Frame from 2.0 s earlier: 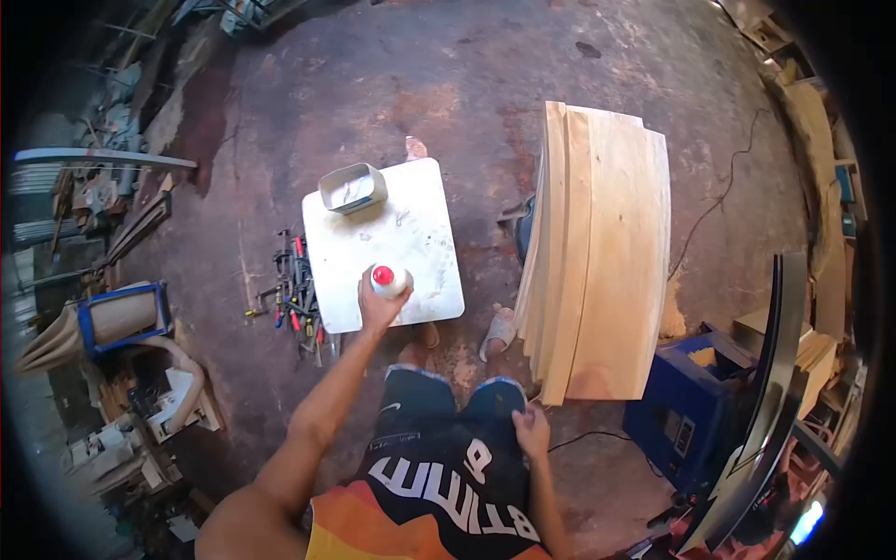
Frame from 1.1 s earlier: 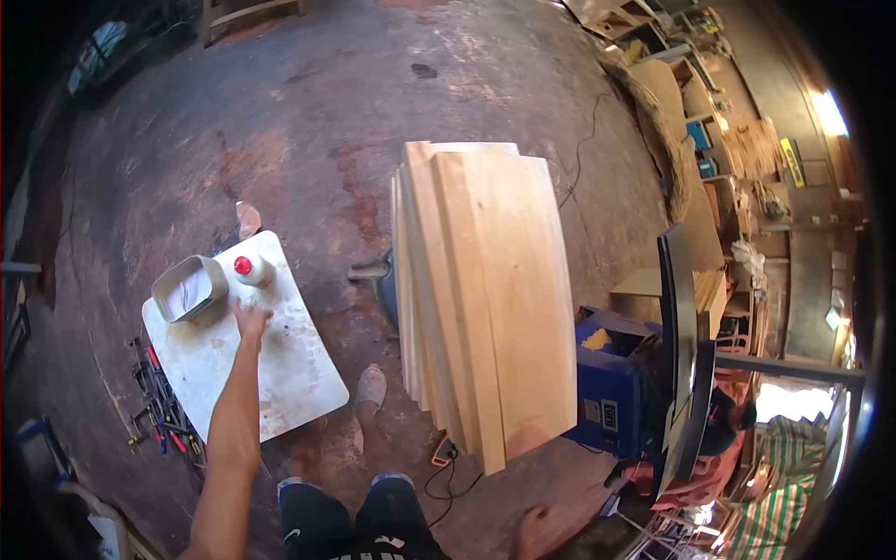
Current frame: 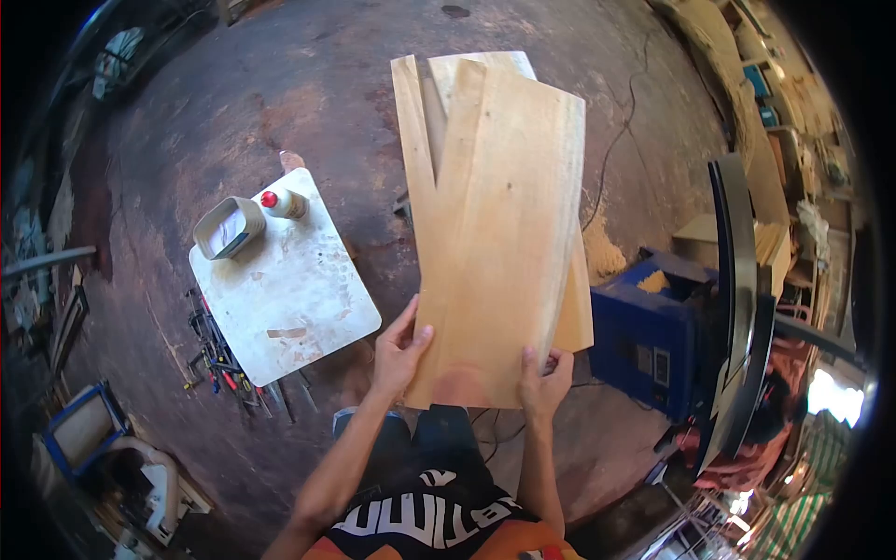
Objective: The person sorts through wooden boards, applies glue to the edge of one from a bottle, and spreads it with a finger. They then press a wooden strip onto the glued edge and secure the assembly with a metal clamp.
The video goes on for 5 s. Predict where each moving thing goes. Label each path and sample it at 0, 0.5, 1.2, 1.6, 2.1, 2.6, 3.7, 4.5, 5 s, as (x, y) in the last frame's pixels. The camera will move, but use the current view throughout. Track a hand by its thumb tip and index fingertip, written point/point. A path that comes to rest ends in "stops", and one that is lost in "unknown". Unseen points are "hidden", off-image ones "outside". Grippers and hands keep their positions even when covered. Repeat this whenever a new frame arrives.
wide wooden board with reddish corner: (507, 238) (530, 230) (520, 233) (528, 221) (522, 213) (522, 218) (541, 231) (551, 249) (547, 256)
narrow wooden strip: (448, 224) (459, 201) (468, 211) (470, 204) (465, 199) (462, 196) (450, 172) (467, 149) (467, 144)
narrow wooden strip: (421, 189) (399, 283) (404, 287) (404, 287) (409, 278) (411, 282) (375, 254) (373, 210) (372, 199)
left hand: (431, 327)/(418, 297) (449, 304)/(434, 275) (451, 301)/(435, 271) (441, 290)/(433, 269) (432, 291)/(422, 275) (435, 297)/(425, 284) (382, 355)/(368, 313) (371, 360)/(356, 301) (368, 359)/(349, 298)
right hand: (528, 349)/(542, 352) (541, 335)/(560, 331) (499, 298)/(540, 277) (430, 242)/(470, 174) (437, 243)/(475, 174) (432, 240)/(469, 169) (440, 246)/(481, 180) (442, 255)/(473, 191) (440, 257)/(473, 194)

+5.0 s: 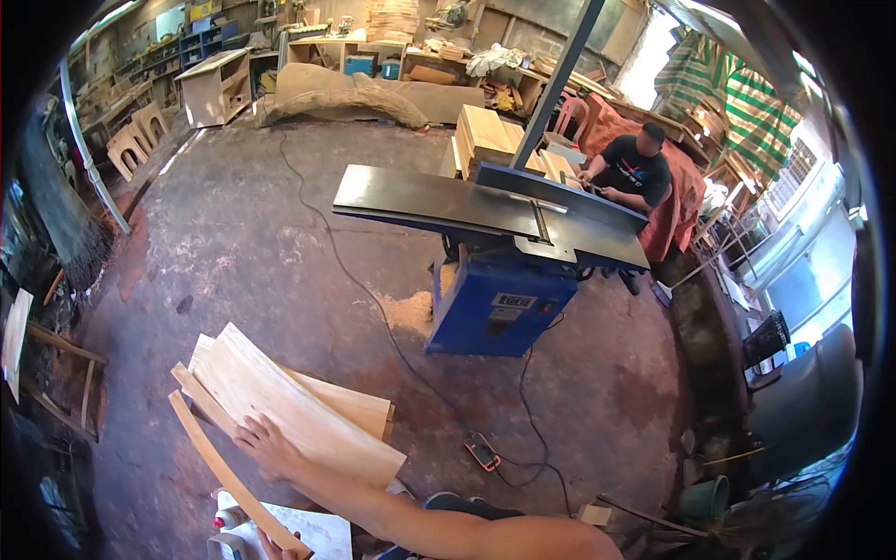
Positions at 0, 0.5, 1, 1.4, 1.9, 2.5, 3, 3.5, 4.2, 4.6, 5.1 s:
wide wooden board with reddish corner: (297, 413) (291, 414) (265, 422) (254, 429) (253, 425) (259, 430) (259, 430) (259, 430) (259, 430) (259, 430) (296, 395)
narrow wooden strip: (221, 417) (220, 419) (239, 443) (242, 448) (247, 447) (244, 441) (252, 445) (230, 449) (329, 407) (269, 448) (263, 462)
narrow wooden strip: (224, 479) (228, 467) (236, 454) (246, 466) (257, 465) (255, 462) (262, 459) (265, 462) (264, 448) (250, 457) (250, 457)
left hand: (286, 538)/(260, 523) (295, 529)/(269, 510) (307, 510)/(273, 492) (318, 523)/(287, 504) (343, 516)/(306, 502) (342, 510)/(303, 498) (350, 507)/(313, 495) (352, 511)/(313, 497) (356, 492)/(316, 480) (295, 489)/(282, 475) (269, 458)/(278, 461)
right hand: (264, 471)/(237, 437) (262, 471)/(237, 437) (261, 467)/(234, 441) (261, 466)/(233, 442) (269, 457)/(241, 435) (251, 455)/(240, 435) (244, 446)/(242, 436) (236, 461)/(225, 438) (278, 396)/(326, 354) (284, 465)/(275, 443) (330, 394)/(342, 378)

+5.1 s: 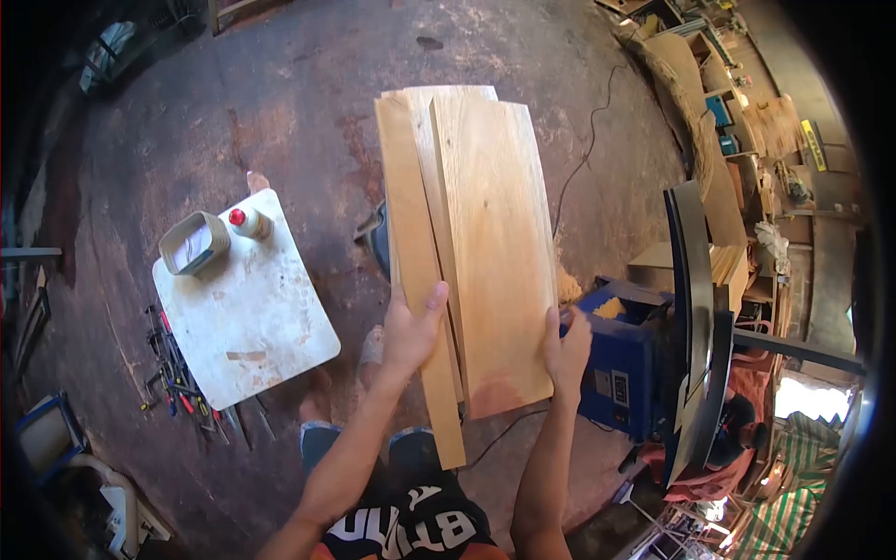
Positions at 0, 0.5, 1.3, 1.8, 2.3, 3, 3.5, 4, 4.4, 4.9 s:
wide wooden board with reddish corner: (500, 252) (503, 253) (418, 327) (273, 378) (275, 363) (263, 365) (268, 363) (265, 362) (255, 367) (260, 368)
narrow wooden strip: (419, 273) (435, 282) (358, 337) (249, 354) (255, 331) (245, 333) stops
left hand: (442, 286)/(428, 289) (465, 308)/(440, 298) (364, 369)/(351, 344) (245, 375)/(252, 360) (256, 334)/(252, 335) (243, 328)/(238, 333) (244, 338)/(235, 328) (234, 328)/(233, 316) (181, 367)/(169, 347) (179, 369)/(166, 353)
right hand: (553, 313)/(569, 313) (551, 323)/(556, 341) (475, 429)/(472, 422) (279, 435)/(290, 434) (251, 406)/(262, 409) (227, 412)/(237, 410) (244, 410)/(255, 407) (330, 382)/(343, 380) (325, 352)/(349, 346) (323, 349)/(345, 337)

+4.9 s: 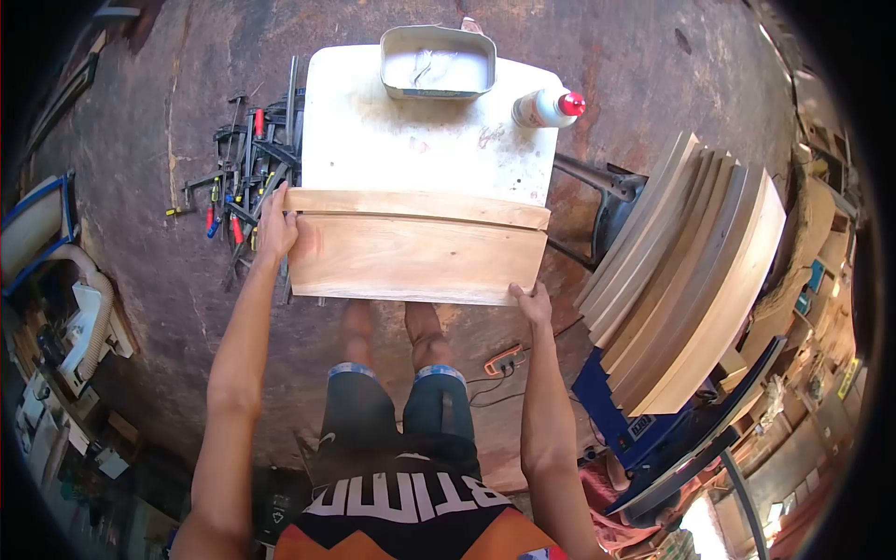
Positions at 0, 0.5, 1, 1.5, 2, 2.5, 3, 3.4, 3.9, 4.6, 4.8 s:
white glue bottle with red cap: (546, 108) (546, 108) (546, 108) (546, 108) (546, 104) (604, 308) (342, 264) (299, 233) (287, 221) (278, 222) (266, 226)
narrow wooden strip: (416, 206) (411, 205) (411, 197) (412, 187) stops
left hand: (291, 211)/(282, 181) (289, 212)/(275, 185) (279, 196)/(266, 177) (288, 185)/(275, 176) (297, 274)/(285, 259) (347, 322)/(339, 311) (314, 247)/(338, 244) (288, 195)/(309, 199) (278, 188)/(303, 191) (273, 197)/(297, 195) (252, 198)/(287, 194)
right hand: (513, 281)/(533, 277) (522, 219)/(553, 208) (527, 231)/(559, 218) (539, 192)/(580, 180) (521, 105)/(540, 94) (595, 336)/(589, 272) (331, 262)/(328, 269) (289, 226)/(300, 242) (276, 213)/(295, 226) (267, 220)/(288, 228) (253, 207)/(277, 234)

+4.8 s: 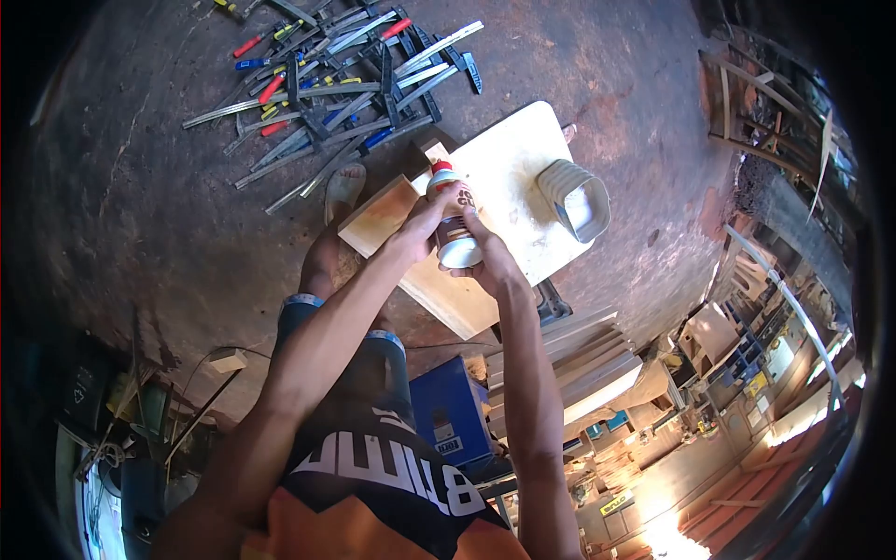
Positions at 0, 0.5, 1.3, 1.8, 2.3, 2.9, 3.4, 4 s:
white glue bottle with red cap: (454, 220) (467, 212) (460, 209) (462, 220) (460, 218) (460, 220) (463, 227) (468, 243)
left hand: (460, 183)/(463, 195) (470, 181)/(470, 195) (464, 182)/(453, 193) (473, 205)/(470, 207) (466, 212)/(458, 215) (466, 214)/(459, 217) (469, 222)/(460, 226) (470, 243)/(468, 238)
right hand: (472, 207)/(447, 228) (489, 202)/(463, 219) (476, 207)/(464, 213) (473, 211)/(462, 226) (481, 192)/(478, 220) (485, 200)/(479, 221) (495, 216)/(483, 230) (502, 238)/(485, 250)

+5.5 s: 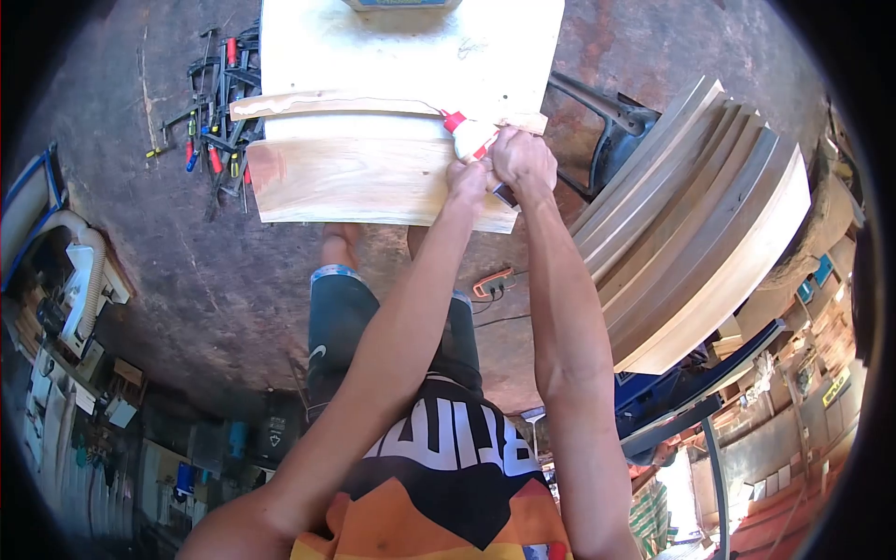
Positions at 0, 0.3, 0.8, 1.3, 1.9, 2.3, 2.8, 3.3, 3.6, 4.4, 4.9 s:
white glue bottle with red cap: (480, 151) (507, 166) (535, 176) (547, 187) (552, 194) (570, 54) (549, 43) stops
left hand: (487, 157)/(486, 149) (513, 169)/(512, 162) (543, 180)/(541, 172) (551, 192)/(548, 186) (570, 206)/(551, 174) (582, 83)/(567, 25) (488, 94)/(494, 58) (231, 130)/(227, 85) (249, 118)/(253, 93) (249, 129)/(244, 101) (237, 146)/(224, 111)
right hand: (511, 127)/(514, 151) (545, 149)/(540, 170) (574, 163)/(564, 183) (586, 178)/(574, 196) (587, 189)/(558, 184) (548, 180)/(550, 172) (537, 164)/(563, 139) (522, 152)/(543, 119) (527, 146)/(551, 120) (504, 145)/(534, 113) (417, 149)/(445, 107)

